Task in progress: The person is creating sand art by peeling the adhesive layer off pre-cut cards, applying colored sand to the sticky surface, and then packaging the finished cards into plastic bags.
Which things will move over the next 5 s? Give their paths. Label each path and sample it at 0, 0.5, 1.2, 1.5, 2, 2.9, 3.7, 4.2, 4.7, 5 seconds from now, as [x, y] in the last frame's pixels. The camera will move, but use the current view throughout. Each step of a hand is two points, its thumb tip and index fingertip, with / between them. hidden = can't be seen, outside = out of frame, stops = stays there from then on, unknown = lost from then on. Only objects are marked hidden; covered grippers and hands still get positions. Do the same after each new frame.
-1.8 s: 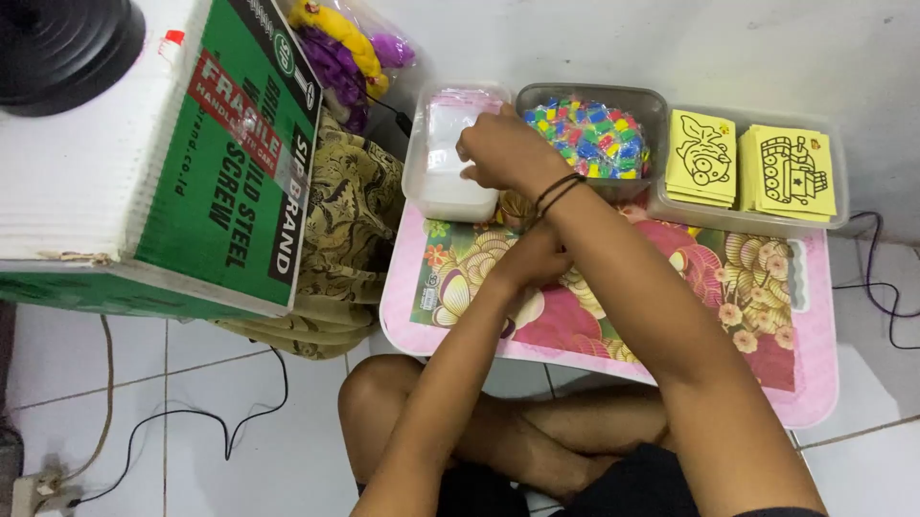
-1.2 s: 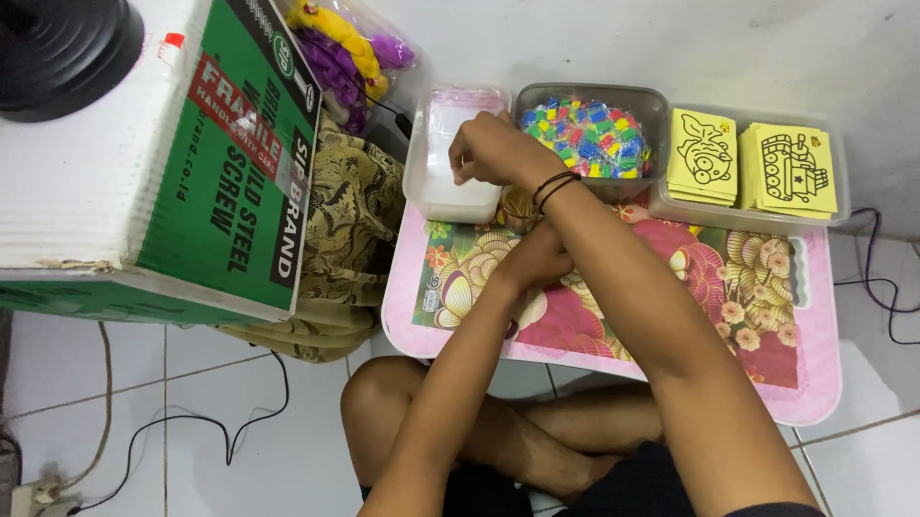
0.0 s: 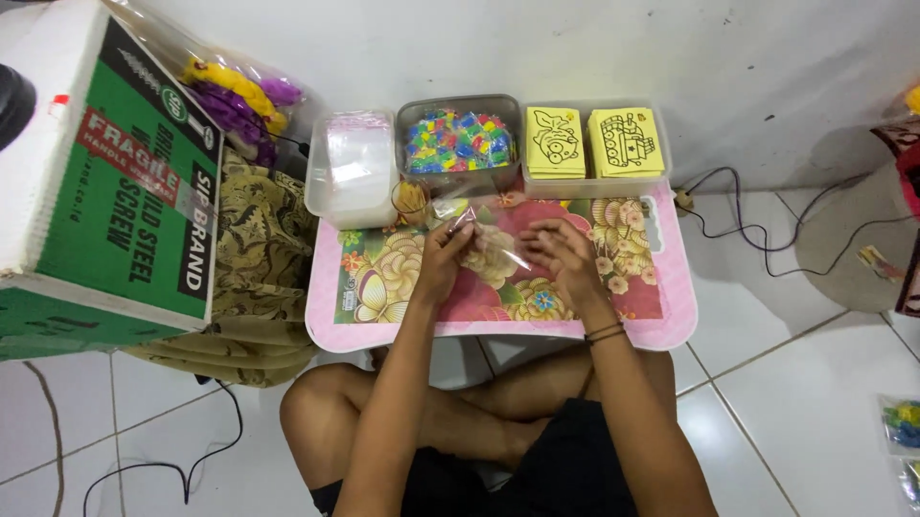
clear plastic bag: [489, 241] [504, 251] [499, 247] [505, 244] [496, 258] [490, 256] [484, 267] [484, 271] stops
yellow fish picture card: [553, 139] [553, 139] [553, 139] [553, 139] [553, 139] [579, 141] [556, 191] [541, 214] [534, 228] [532, 235]
left hand: [469, 227]/[480, 235] [495, 224]/[494, 246] [501, 231]/[496, 237] [496, 230]/[495, 242] [499, 233]/[496, 240] [497, 234]/[494, 242] [500, 242]/[494, 249] [497, 236]/[490, 252] [501, 242]/[492, 257] [499, 248]/[488, 262]
right hand: [542, 232]/[532, 223] [523, 226]/[522, 224] [525, 208]/[521, 208] [527, 203]/[524, 204] [574, 165]/[570, 163] [609, 144]/[609, 130] [581, 192]/[594, 179] [564, 201]/[568, 175] [543, 215]/[551, 176] [544, 227]/[541, 209]

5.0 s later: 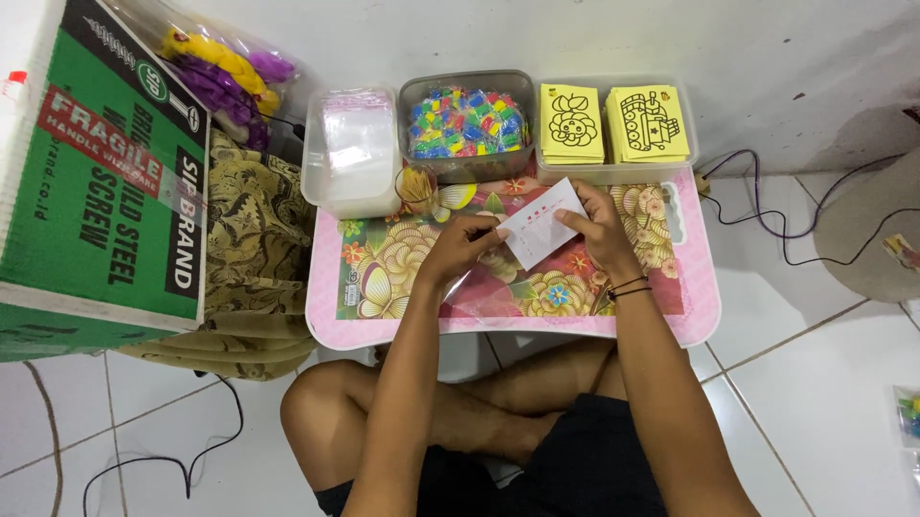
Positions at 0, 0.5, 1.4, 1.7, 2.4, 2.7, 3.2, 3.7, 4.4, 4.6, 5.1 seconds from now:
clear plastic bag: [486, 267] [495, 249] [488, 236] [482, 221] [500, 213] [506, 213] [507, 213] [512, 208] [507, 210] [507, 209] [498, 227]
yellow fish picture card: [542, 224] [552, 222] [543, 210] [533, 209] [527, 208] [516, 211] [513, 210] [502, 208] [492, 214] [493, 212] [481, 230]
left hand: [507, 237]/[496, 252] [457, 193]/[506, 224] [412, 195]/[491, 222] [405, 198]/[492, 199] [487, 207]/[487, 192] [491, 211]/[492, 195] [490, 210]/[489, 192] [490, 213]/[484, 192] [482, 210]/[481, 208] [483, 207]/[485, 211] [472, 225]/[470, 238]
right hand: [555, 215]/[552, 196] [570, 217]/[569, 207] [554, 213]/[554, 197] [555, 207]/[562, 184] [549, 209]/[563, 155] [550, 208]/[569, 152] [550, 207]/[572, 152] [550, 208]/[565, 155] [551, 216]/[553, 169] [553, 214]/[560, 164] [574, 190]/[580, 159]

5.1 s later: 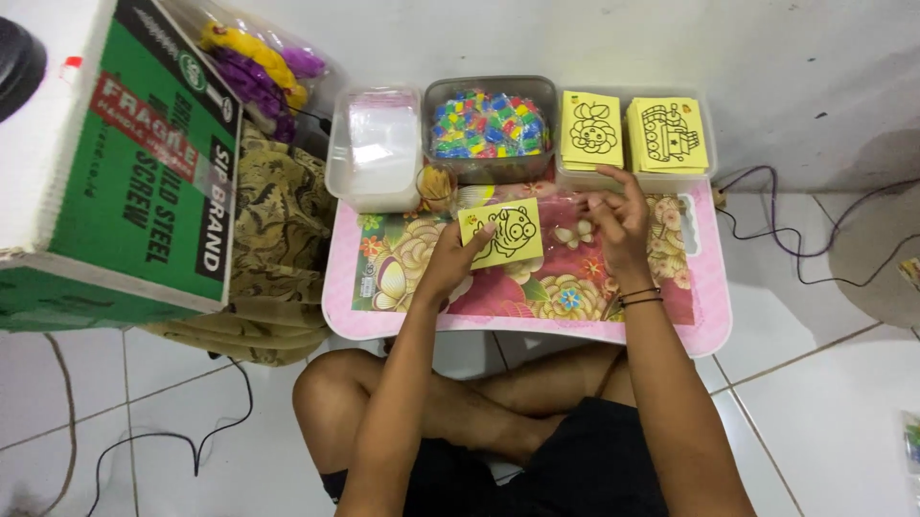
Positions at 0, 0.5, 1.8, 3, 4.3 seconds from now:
clear plastic bag: [517, 230] [500, 229] [501, 229] [510, 238] [511, 247]
strip of colored sand packets: hidden hidden hidden [559, 226] [487, 230]
right hand: [596, 198]/[602, 167] [544, 145]/[543, 135] [537, 122]/[530, 121] [545, 224]/[557, 211] [511, 234]/[510, 223]

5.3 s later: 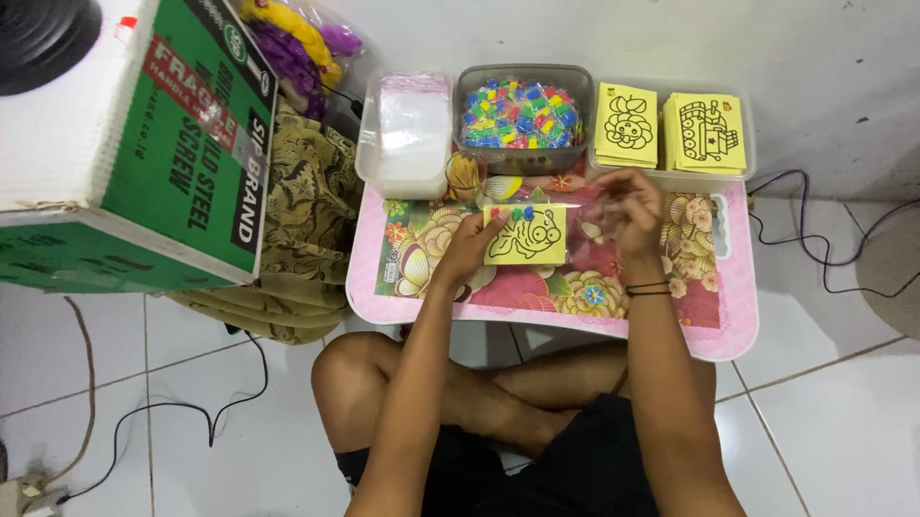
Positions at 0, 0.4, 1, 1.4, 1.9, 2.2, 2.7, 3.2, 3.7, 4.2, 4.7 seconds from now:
clear plastic bag: [540, 234] [532, 232] [519, 236] [522, 236] [529, 231] [530, 231] [538, 232] [537, 228] stops
thin wooden stick: hidden hidden hidden hidden [468, 157] [469, 158] [539, 171] [612, 226] [590, 214] [595, 215] [568, 226]
left hand: [500, 216]/[502, 234] [500, 214]/[503, 230] [500, 217]/[506, 234] [502, 217]/[505, 236] [501, 214]/[504, 235] [501, 213]/[500, 236] [502, 211]/[506, 230] [503, 203]/[506, 223] [495, 201]/[503, 217] stops
right hand: [613, 202]/[601, 179] [520, 165]/[507, 159] [467, 161]/[472, 168] [470, 162]/[471, 171] [480, 147]/[485, 152] [482, 151]/[482, 153] [550, 169]/[554, 165] [625, 221]/[627, 220] [620, 205]/[620, 214] [637, 206]/[633, 210] [565, 222]/[566, 215]

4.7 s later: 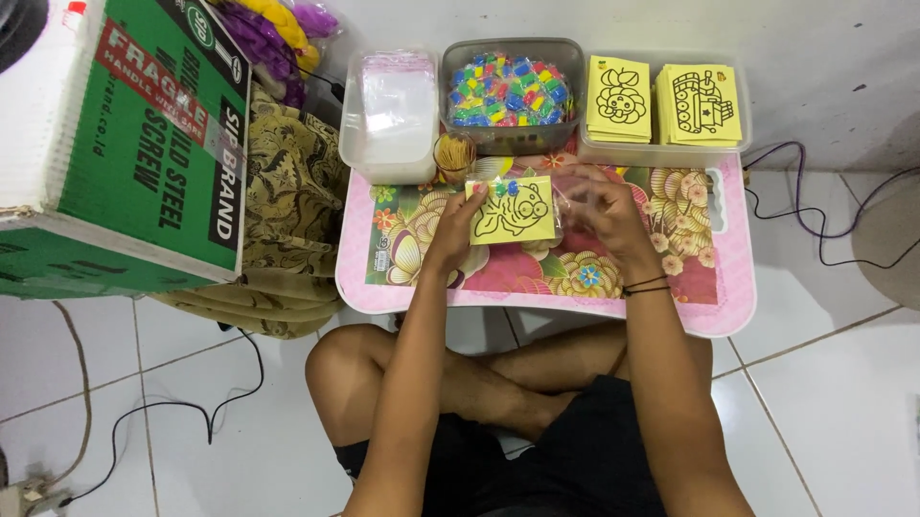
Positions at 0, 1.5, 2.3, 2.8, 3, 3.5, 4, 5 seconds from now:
clear plastic bag: [529, 208] [529, 184] [530, 202] [538, 223] [546, 239] [552, 243] [544, 256] [543, 253]
yellow fish picture card: [510, 210] [515, 194] [527, 215] [538, 235] [548, 251] [553, 257] [545, 261] [545, 255]
strip of colored sand packets: [497, 188] [496, 184] [509, 219] [519, 249] [531, 267] [533, 270] [524, 271] [524, 267]
left hand: [484, 184]/[494, 198] [489, 195]/[494, 210] [506, 205]/[507, 187] [508, 226]/[510, 190] [514, 230]/[517, 202] [514, 233]/[518, 202] [515, 227]/[519, 210] [512, 226]/[506, 206]
right hand: [557, 206]/[558, 198] [562, 193]/[606, 130] [563, 193]/[592, 137] [559, 219]/[563, 185] [563, 235]/[565, 200] [570, 240]/[576, 198] [564, 234]/[563, 222] [569, 236]/[584, 203]

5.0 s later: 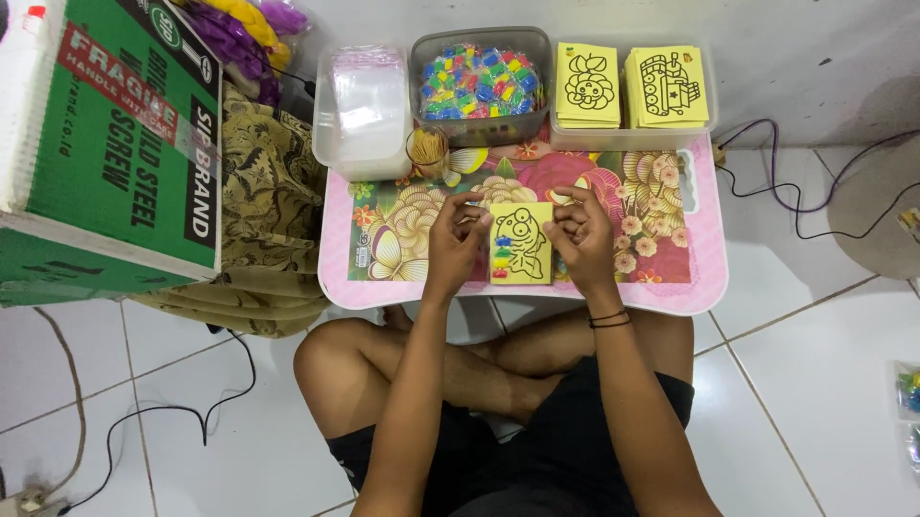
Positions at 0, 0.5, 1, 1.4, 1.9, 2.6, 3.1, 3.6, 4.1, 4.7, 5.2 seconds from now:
clear plastic bag: [520, 241] [526, 230] [521, 224] [517, 223] [523, 219] [539, 210] [722, 219] [731, 245] [699, 246] stops
yellow fish picture card: [522, 243] [527, 230] [522, 224] [519, 223] [526, 217] [543, 210] [728, 221] [735, 245] [701, 245] stops
strip of colored sand packets: [502, 256] [507, 245] [503, 238] [500, 238] [510, 234] [524, 224] [699, 227] [713, 251] [690, 259] [693, 260] [687, 265]
left hand: [489, 216]/[481, 196] [491, 221]/[481, 198] [494, 225]/[491, 198] [490, 222]/[488, 195] [493, 222]/[490, 196] [491, 221]/[499, 197] [494, 223]/[503, 214] [482, 217]/[490, 213] [484, 214]/[492, 211] [493, 217]/[501, 212] [490, 217]/[501, 215]
right hand: [545, 223]/[557, 189] [549, 218]/[553, 205] [546, 219]/[546, 201] [538, 228]/[538, 205] [547, 219]/[548, 193] [562, 217]/[571, 185] [755, 232]/[778, 203] [748, 253]/[765, 229] [716, 258]/[720, 235] [695, 275]/[696, 258] [683, 276]/[687, 259]

